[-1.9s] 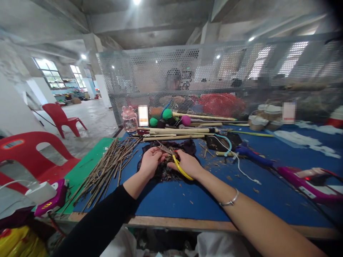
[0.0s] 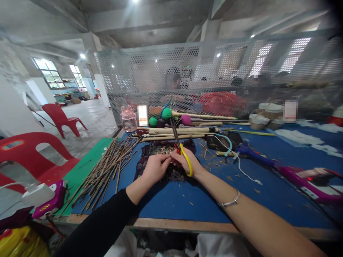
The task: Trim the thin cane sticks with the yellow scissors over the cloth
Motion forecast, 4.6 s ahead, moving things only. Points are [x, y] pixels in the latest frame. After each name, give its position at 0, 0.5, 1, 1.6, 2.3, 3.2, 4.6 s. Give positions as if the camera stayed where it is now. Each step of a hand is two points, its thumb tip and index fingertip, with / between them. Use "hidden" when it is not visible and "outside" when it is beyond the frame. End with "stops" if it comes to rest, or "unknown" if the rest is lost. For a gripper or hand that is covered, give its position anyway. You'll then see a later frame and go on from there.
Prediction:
yellow-handled scissors: [181, 148] [182, 146] [187, 145] [181, 150] [173, 157] stops
left hand: [172, 159]/[176, 161] [172, 157]/[176, 160] [170, 156]/[171, 154] [168, 152]/[169, 154] [165, 152]/[166, 155] [164, 149]/[163, 151] [164, 150]/[166, 149]
right hand: [170, 153]/[175, 156] [171, 153]/[175, 155] [174, 152]/[179, 151] [172, 157]/[176, 153] [167, 166]/[173, 152] [169, 161]/[176, 158] [169, 161]/[176, 159]

